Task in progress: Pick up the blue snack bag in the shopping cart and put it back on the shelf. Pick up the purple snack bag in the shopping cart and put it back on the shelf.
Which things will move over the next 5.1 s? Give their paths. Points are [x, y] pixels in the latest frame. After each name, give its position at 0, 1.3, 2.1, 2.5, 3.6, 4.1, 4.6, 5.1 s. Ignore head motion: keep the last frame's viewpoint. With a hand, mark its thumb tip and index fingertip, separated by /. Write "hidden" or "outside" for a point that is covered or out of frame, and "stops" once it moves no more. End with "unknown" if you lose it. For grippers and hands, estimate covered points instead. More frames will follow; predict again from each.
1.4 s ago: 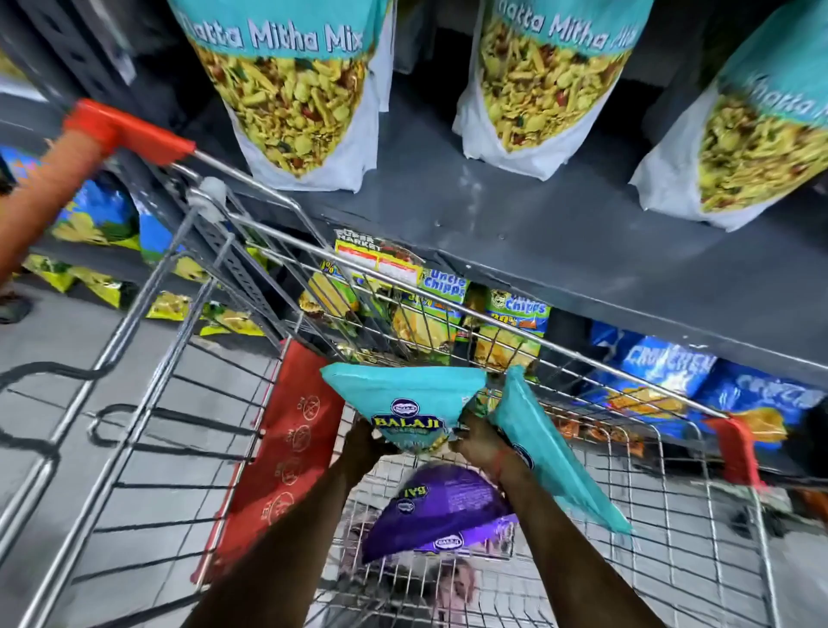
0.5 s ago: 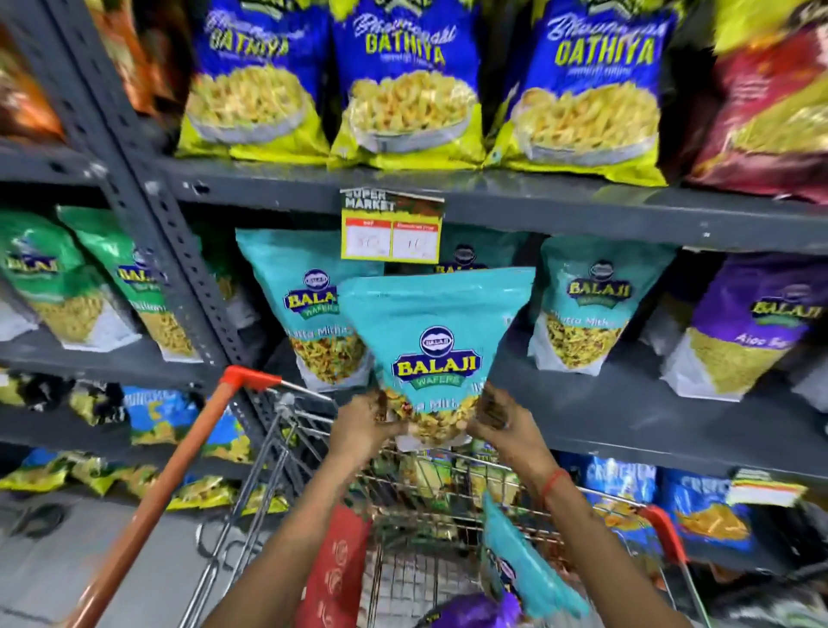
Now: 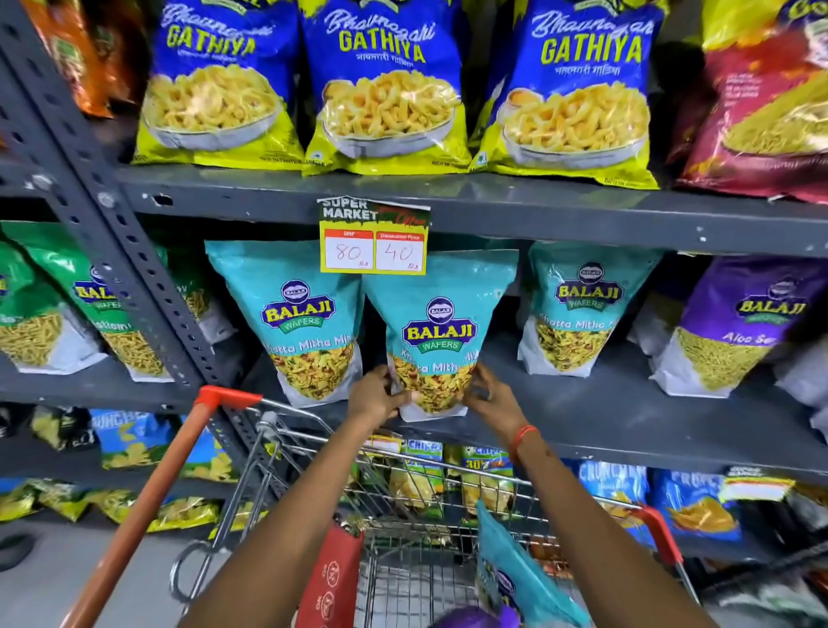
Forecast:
teal Balaji snack bag: [437, 331] [366, 377] stops
teal Balaji snack bag: [517, 578] [524, 575] [620, 434] [614, 391] [537, 399] stops
purple Balaji Aloo Sev bag: [474, 619] [474, 619] [474, 619] [474, 619] [474, 619] outside [483, 594] [561, 503]
left hand: [425, 394]/[394, 377] [496, 618]/[487, 578] [582, 501]/[541, 448] [588, 449]/[541, 413] unknown
right hand: [461, 399]/[470, 362] outside/[547, 620] [612, 513]/[626, 472] [608, 456]/[617, 415] [527, 576]/[530, 564] outside outside/[512, 615] [573, 582]/[584, 524]

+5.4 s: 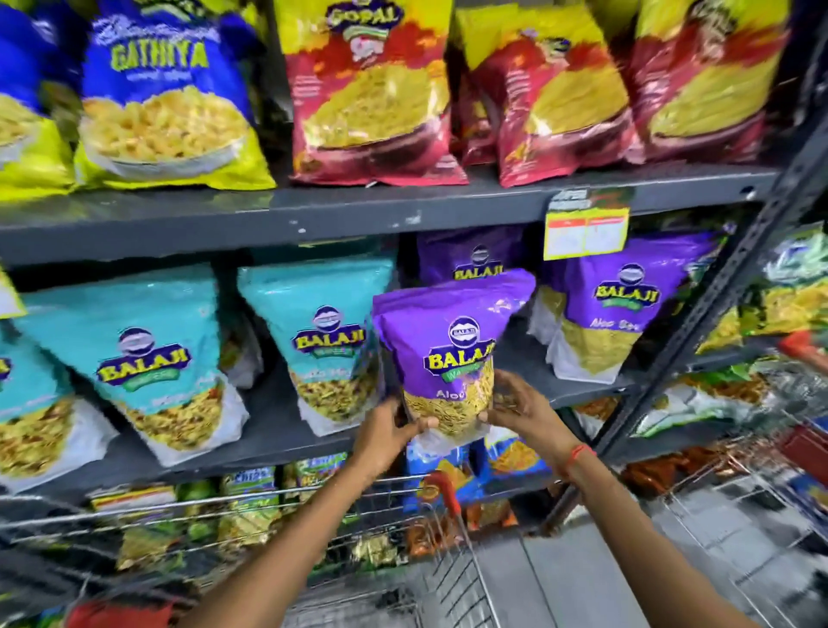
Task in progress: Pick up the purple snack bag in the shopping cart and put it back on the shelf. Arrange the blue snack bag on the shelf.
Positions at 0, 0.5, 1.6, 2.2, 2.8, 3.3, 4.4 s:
purple Balaji Aloo Sev bag: [452, 356] [552, 294] [545, 286] [545, 286] [545, 286] [545, 294] [560, 296]
purple Balaji Aloo Sev bag: [615, 306] [615, 306] [591, 295] [636, 286] [682, 287] stops
left hand: [445, 424]/[424, 411] [526, 346]/[489, 329] [608, 336]/[591, 325] [643, 326]/[620, 322] [665, 310]/[648, 267] [543, 350]/[507, 339] [512, 335]/[457, 300]
right hand: [479, 422]/[484, 380] [554, 348]/[560, 319] [653, 310]/[656, 316] [687, 297]/[669, 313] [647, 314]/[642, 307] [573, 318]/[556, 321] [550, 315]/[539, 306]

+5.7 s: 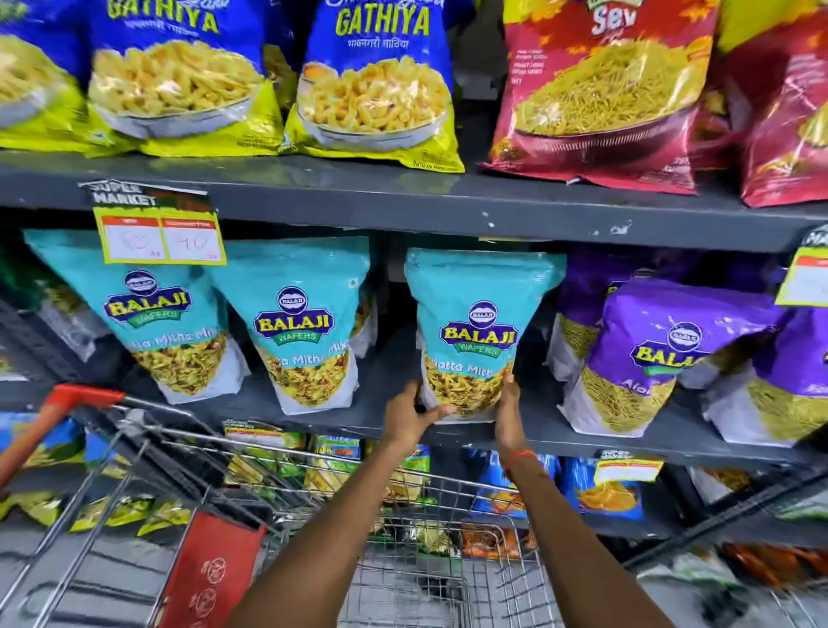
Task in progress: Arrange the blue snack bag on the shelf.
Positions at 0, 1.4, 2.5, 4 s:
teal Balaji snack bag: [295, 324] [329, 328] [344, 344] [344, 344]
teal Balaji snack bag: [475, 333] [434, 341] stops
teal Balaji snack bag: [153, 315] [153, 315] [209, 331] [169, 318]
left hand: [455, 408]/[430, 388] [312, 410]/[294, 376] [200, 380]/[145, 369] [136, 367]/[123, 372]
right hand: [508, 377]/[497, 368] [365, 375]/[377, 372] [256, 381]/[261, 373] [167, 380]/[199, 368]

